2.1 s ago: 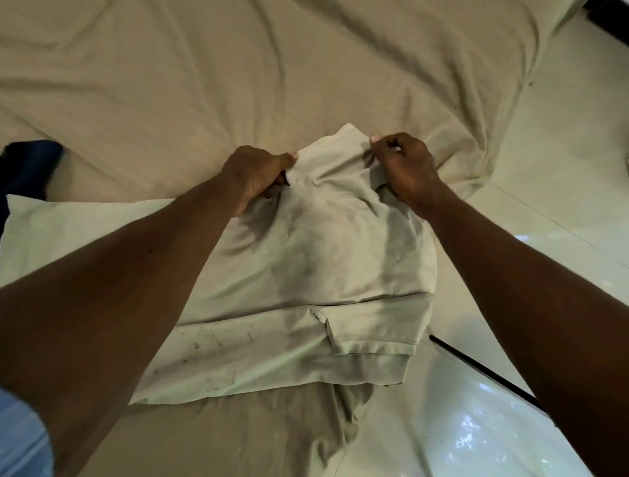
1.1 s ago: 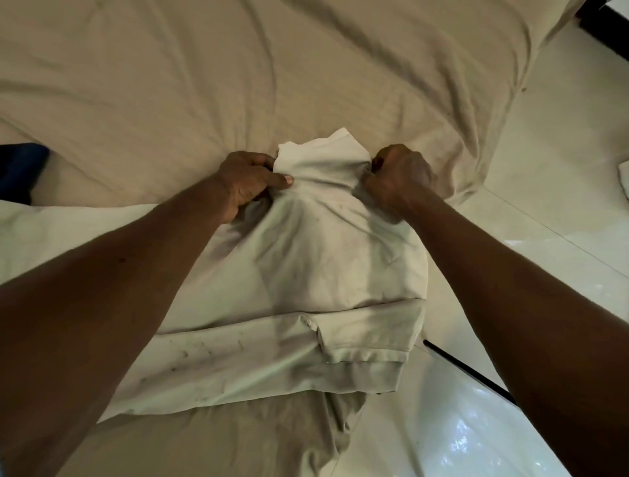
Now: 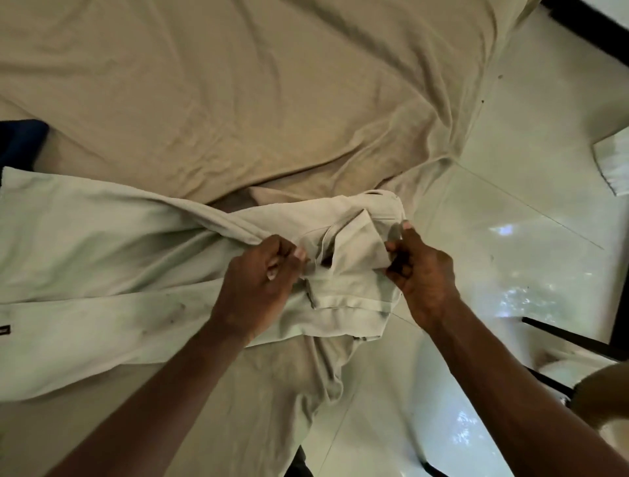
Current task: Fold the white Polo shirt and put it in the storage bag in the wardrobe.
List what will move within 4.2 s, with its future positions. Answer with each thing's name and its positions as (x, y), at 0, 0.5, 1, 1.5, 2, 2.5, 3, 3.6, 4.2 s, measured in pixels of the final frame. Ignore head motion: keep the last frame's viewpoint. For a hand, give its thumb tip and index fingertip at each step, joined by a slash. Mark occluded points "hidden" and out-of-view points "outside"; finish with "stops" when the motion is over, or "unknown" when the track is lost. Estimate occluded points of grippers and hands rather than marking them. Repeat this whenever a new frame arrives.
white polo shirt: (201, 275) (199, 281) (207, 276) (181, 282) (195, 293) (162, 296) (175, 292) (166, 304) (168, 300)
left hand: (299, 247)/(293, 267) (311, 288)/(309, 293) (148, 241)/(150, 196) outside outside (9, 257)/outside (19, 375)/outside outside (17, 339)/outside
right hand: (396, 227)/(388, 247) (381, 184)/(394, 201) (247, 245)/(254, 221) (234, 251)/(222, 233) (205, 238)/(212, 220) (166, 257)/(173, 234) (125, 358)/(112, 335) (180, 383)/(151, 343) (14, 287)/(58, 295)

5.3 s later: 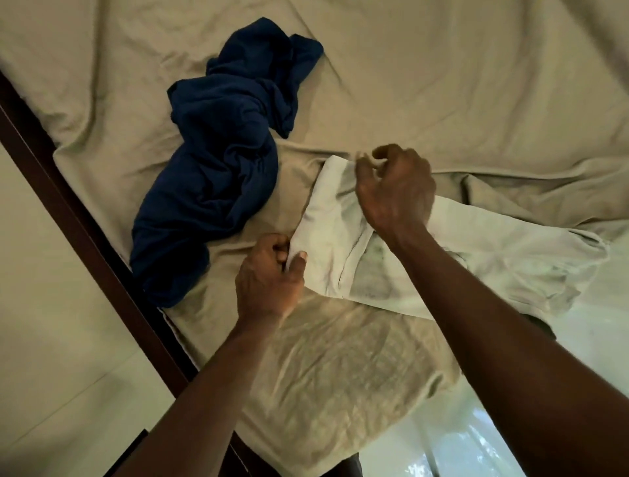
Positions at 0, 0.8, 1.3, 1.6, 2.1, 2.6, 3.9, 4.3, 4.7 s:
white polo shirt: (447, 254) (444, 254) (491, 259) (488, 271) (406, 260) (384, 257) stops
left hand: (304, 250)/(289, 245) (332, 250)/(323, 217) (453, 286)/(452, 249) (416, 247)/(386, 228) (320, 248)/(313, 240) (367, 308)/(382, 281) (380, 236)/(364, 238) (385, 242)/(368, 231) (383, 228)/(368, 225)
right hand: (362, 150)/(375, 154) (380, 215)/(386, 203) (434, 220)/(427, 229) (455, 230)/(471, 216) (351, 239)/(359, 221) (424, 324)/(441, 279) (446, 240)/(451, 224) (481, 204)/(482, 224) (489, 237)/(485, 244)

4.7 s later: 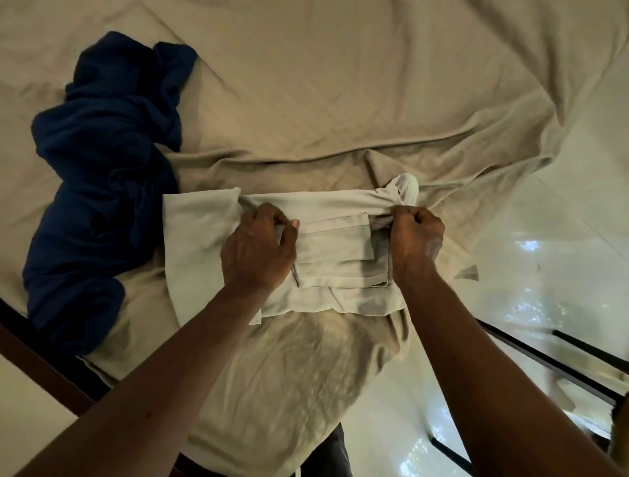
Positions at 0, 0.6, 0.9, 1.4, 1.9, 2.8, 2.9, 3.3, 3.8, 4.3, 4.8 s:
white polo shirt: (305, 251) (305, 250) (303, 247) (292, 244) (293, 245) (302, 248) (317, 247) (354, 237) (366, 247) (318, 206) (317, 243)
left hand: (293, 220)/(280, 221) (335, 187)/(331, 190) (327, 178)/(320, 165) (207, 262)/(185, 260) (188, 248)/(188, 253) (243, 273)/(243, 238) (271, 267)/(271, 226) (420, 251)/(394, 211) (363, 249)/(341, 239) (319, 269)/(336, 225) (286, 284)/(294, 270)
right hand: (397, 206)/(394, 214) (402, 164)/(407, 176) (418, 169)/(418, 168) (287, 251)/(285, 248) (231, 247)/(246, 251) (271, 234)/(277, 234) (308, 212)/(282, 240) (409, 212)/(403, 233) (396, 221)/(419, 215) (411, 168)/(370, 183) (318, 284)/(327, 287)

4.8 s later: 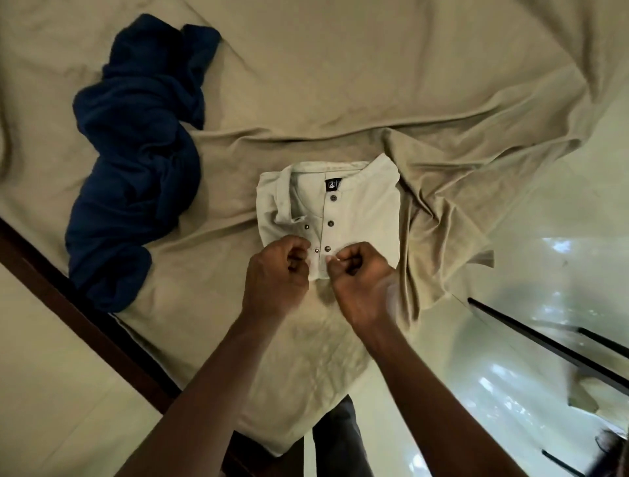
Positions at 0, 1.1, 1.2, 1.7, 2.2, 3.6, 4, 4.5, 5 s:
left hand: (300, 257)/(308, 244) (318, 252)/(317, 246) (319, 252)/(318, 239) (316, 250)/(317, 242) (303, 245)/(323, 241) (315, 223)/(310, 225) (309, 222)/(305, 227) (311, 218)/(306, 226) (313, 213)/(308, 209)
right hand: (330, 257)/(339, 261) (326, 255)/(329, 253) (324, 255)/(327, 255) (320, 254)/(322, 252) (313, 245)/(327, 240) (323, 232)/(322, 234) (319, 230)/(317, 228) (321, 212)/(319, 223) (321, 206)/(339, 213)

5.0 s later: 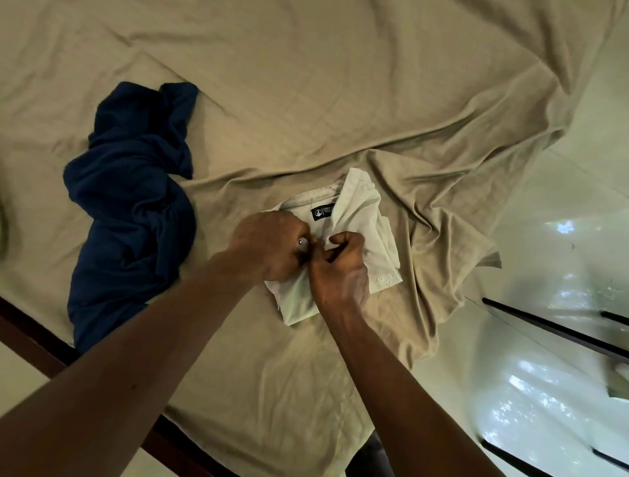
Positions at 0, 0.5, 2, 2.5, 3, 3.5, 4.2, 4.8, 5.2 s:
white polo shirt: (334, 241) (330, 238) (325, 242) (326, 237) (327, 248) (317, 291) hidden hidden hidden
left hand: (311, 244)/(305, 240) (313, 224)/(304, 228) (301, 219)/(301, 225) (305, 233)/(305, 226) (273, 250)/(264, 266) (196, 304)/(207, 312) unknown
right hand: (318, 236)/(337, 240) (331, 234)/(334, 233) (299, 242)/(304, 232) (317, 235)/(311, 232) (366, 196)/(373, 212) (401, 180)/(384, 200) unknown

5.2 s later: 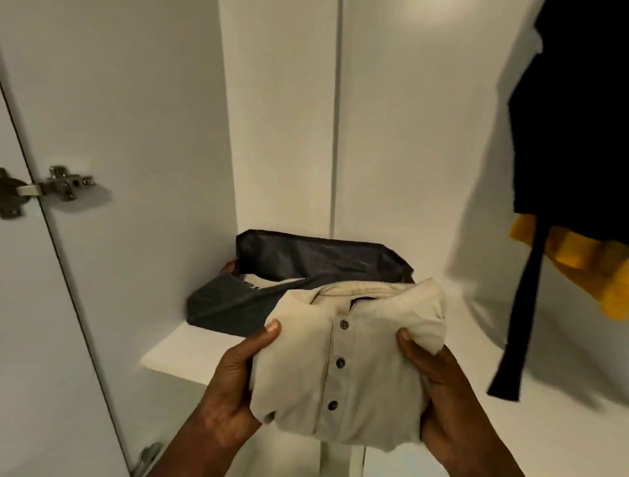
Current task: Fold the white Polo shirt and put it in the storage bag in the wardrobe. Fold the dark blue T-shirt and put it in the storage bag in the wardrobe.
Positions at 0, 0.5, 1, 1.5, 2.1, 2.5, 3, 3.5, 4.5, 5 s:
white polo shirt: (346, 364) (290, 249) (275, 260) (271, 284) (258, 276) (240, 260) hidden hidden hidden hidden
left hand: (283, 330)/(294, 319) (258, 234)/(257, 230) (234, 261)/(231, 251) (229, 250)/(235, 244) (228, 246)/(234, 239) (234, 220)/(225, 208) (334, 349)/(341, 325) unknown
right hand: (400, 329)/(389, 310) (312, 222)/(310, 217) (289, 246)/(290, 244) (242, 301)/(249, 278) (227, 290)/(233, 287) (269, 269)/(274, 268) (357, 416)/(368, 394) unknown

